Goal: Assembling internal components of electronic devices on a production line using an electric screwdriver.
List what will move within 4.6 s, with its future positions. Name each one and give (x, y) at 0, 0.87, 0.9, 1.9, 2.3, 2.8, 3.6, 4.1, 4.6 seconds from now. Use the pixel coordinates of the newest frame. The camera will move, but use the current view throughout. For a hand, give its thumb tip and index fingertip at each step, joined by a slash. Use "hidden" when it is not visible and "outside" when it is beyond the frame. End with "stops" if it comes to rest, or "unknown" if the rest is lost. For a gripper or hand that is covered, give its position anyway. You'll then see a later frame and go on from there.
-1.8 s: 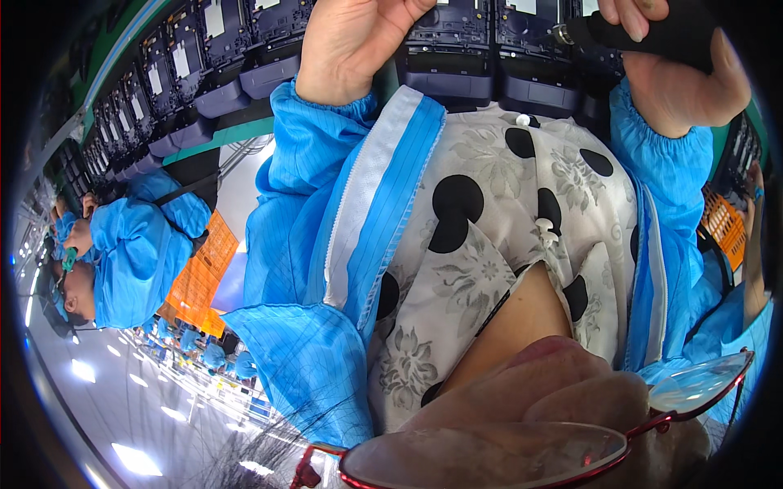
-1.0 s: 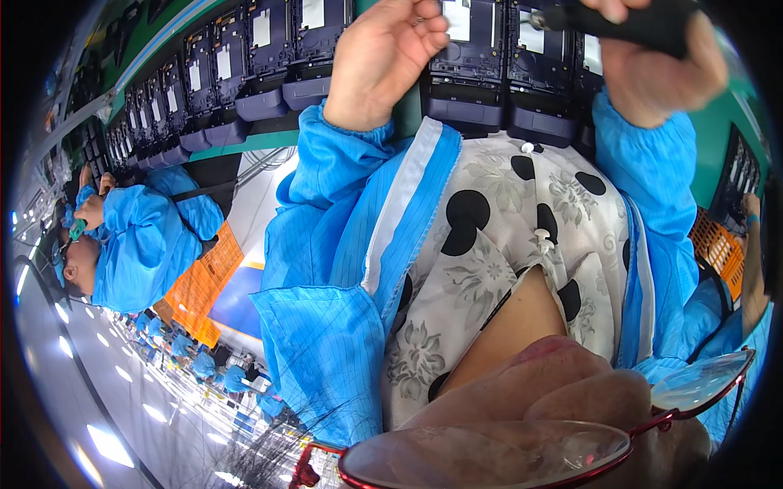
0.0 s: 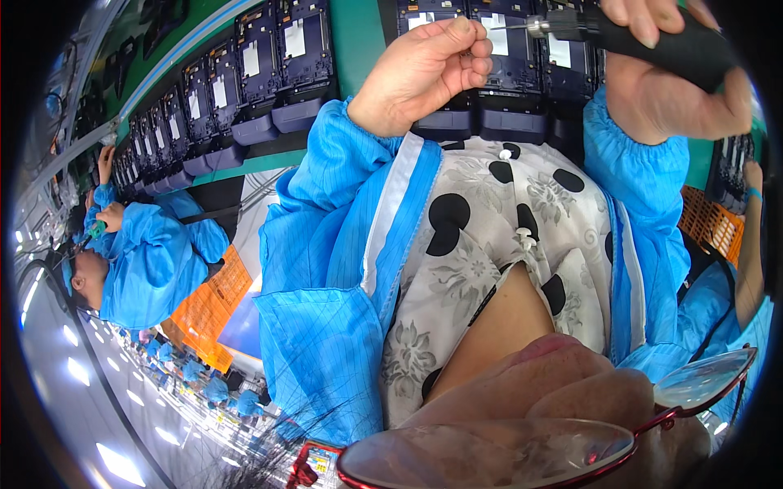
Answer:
black and green electric screwdriver: (663, 42) (644, 42) (648, 45) (688, 140) (687, 138) (695, 136) (677, 80) (676, 81) (697, 126)
left hand: (465, 19)/(484, 40) (484, 28)/(495, 51) (479, 26)/(494, 46) (442, 33)/(455, 35) (442, 24)/(459, 40) (489, 37)/(504, 73) (500, 37)/(514, 76) (508, 38)/(516, 74) (467, 26)/(485, 29)

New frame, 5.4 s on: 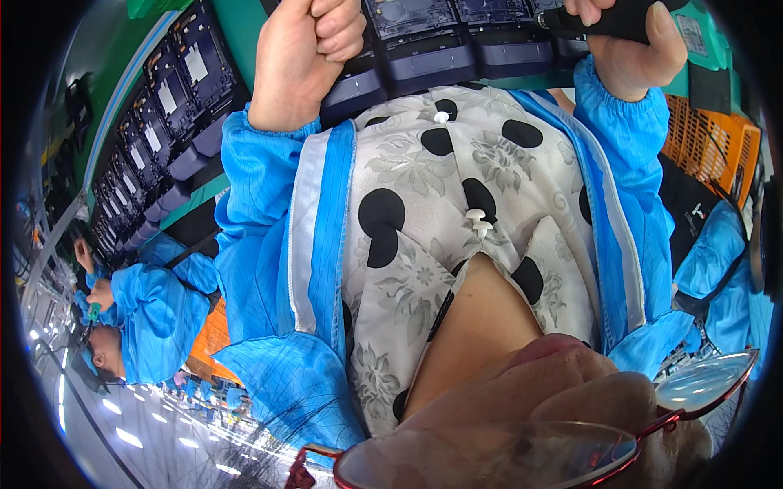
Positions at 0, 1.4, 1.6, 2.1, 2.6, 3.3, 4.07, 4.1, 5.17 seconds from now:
black and green electric screwdriver: (626, 18) hidden hidden outside outside outside hidden hidden hidden
left hand: outside/(320, 10) outside/(413, 11) outside/(415, 7) outside outside outside outside outside outside

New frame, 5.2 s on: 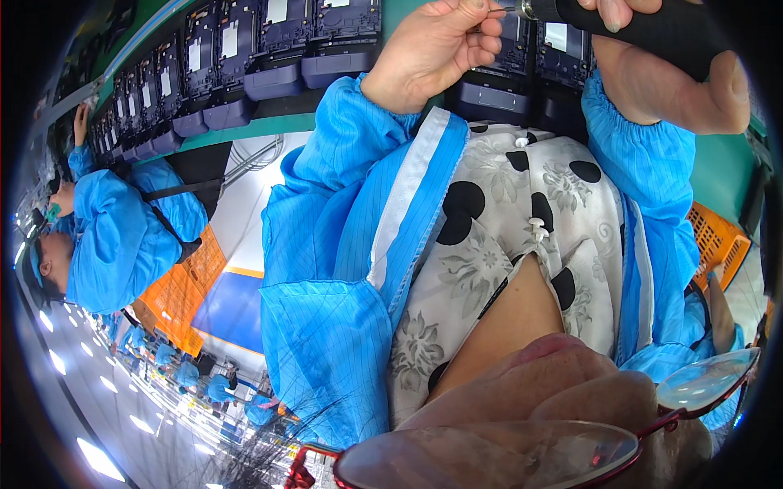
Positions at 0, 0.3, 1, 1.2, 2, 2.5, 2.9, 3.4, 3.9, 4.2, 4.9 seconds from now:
black and green electric screwdriver: (655, 24) (647, 19) (635, 6) outside (593, 31) (568, 38) (559, 24) (631, 48) (731, 103) (684, 60) outside
black tray of four devices: (557, 64) (557, 64) (557, 64) (557, 64) (557, 64) (557, 64) (557, 64) (557, 64) (672, 69) (633, 82) (633, 82)
left hand: outside/(491, 21) outside/(489, 17) outside/(484, 12) outside/(477, 15) outside unknown

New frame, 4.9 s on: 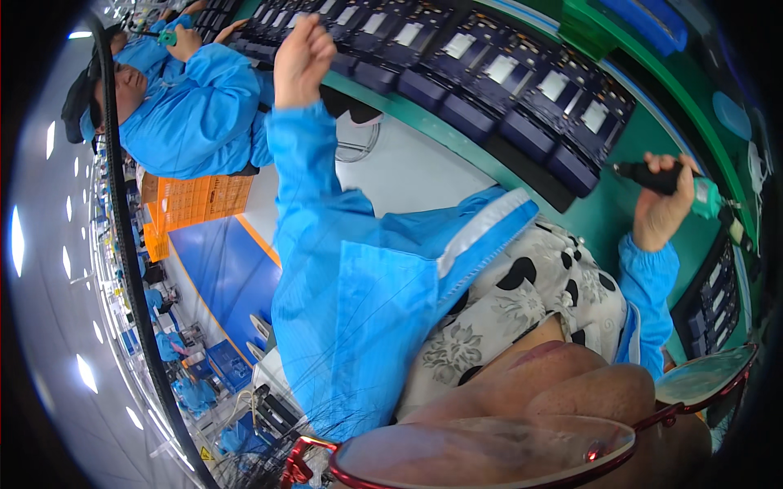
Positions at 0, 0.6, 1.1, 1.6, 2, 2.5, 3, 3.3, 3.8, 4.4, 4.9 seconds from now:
black and green electric screwdriver: (663, 178) (668, 197) (665, 202) (659, 183) (652, 183) (674, 289) (682, 282) (662, 228) (438, 6) (462, 6) outside
black tray of four devices: (538, 104) (538, 104) (517, 92) (527, 103) (528, 100) (533, 119) (409, 35) stops
black tray of four devices: (385, 43) (385, 43) (367, 30) (371, 31) (384, 30) (394, 47) outside stops
black tray of four devices: (284, 27) (284, 27) (284, 27) (284, 27) (284, 27) (284, 27) outside outside stops
left hand: (304, 15)/(316, 21) outside outside outside outside outside outside outside (446, 21)/(450, 50) (448, 31)/(439, 55) (452, 24)/(454, 52)
right hand: (686, 168)/(680, 155) (693, 196)/(684, 183) (685, 199)/(680, 180) (675, 160)/(676, 159) (670, 155)/(675, 164) (707, 267)/(709, 263) (693, 264)/(695, 264) (687, 184)/(686, 180) outside outside outside

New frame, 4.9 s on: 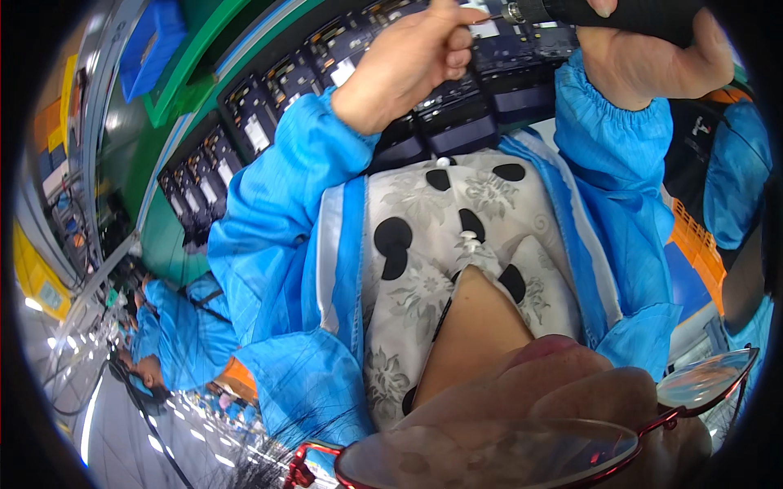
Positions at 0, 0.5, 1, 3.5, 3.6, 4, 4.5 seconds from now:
black and green electric screwdriver: (636, 12) (732, 88) (728, 86) hidden hidden hidden (673, 54)
left hand: (458, 6)/(488, 29) (427, 22)/(449, 40) (433, 35)/(444, 36) (489, 21)/(507, 42) (489, 20)/(507, 43) (494, 24)/(507, 41) (512, 39)/(520, 35)

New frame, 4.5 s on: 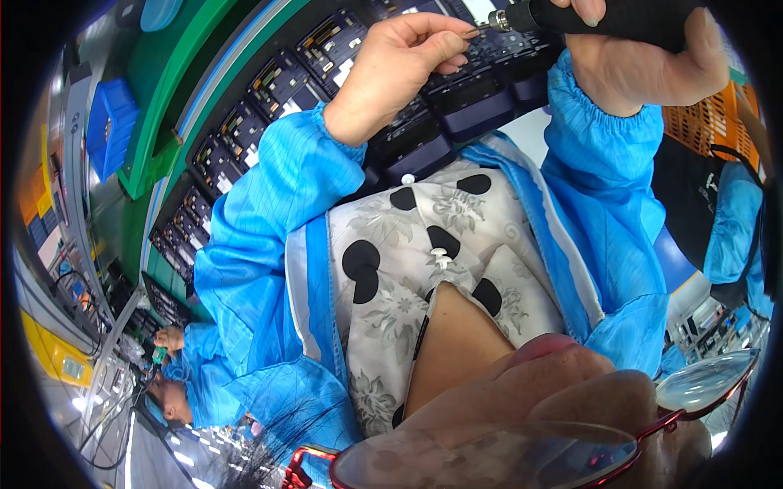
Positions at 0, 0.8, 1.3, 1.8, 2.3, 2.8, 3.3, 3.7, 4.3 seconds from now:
black and green electric screwdriver: (624, 17) (658, 24) (657, 24) (675, 28) hidden hidden hidden (654, 40) (638, 46)
left hand: (456, 37)/(465, 30) (426, 24)/(443, 37) (423, 21)/(444, 35) (441, 20)/(469, 44) (428, 23)/(450, 45) (430, 20)/(452, 47) (444, 25)/(458, 48) (316, 31)/(342, 50) (227, 74)/(252, 61)

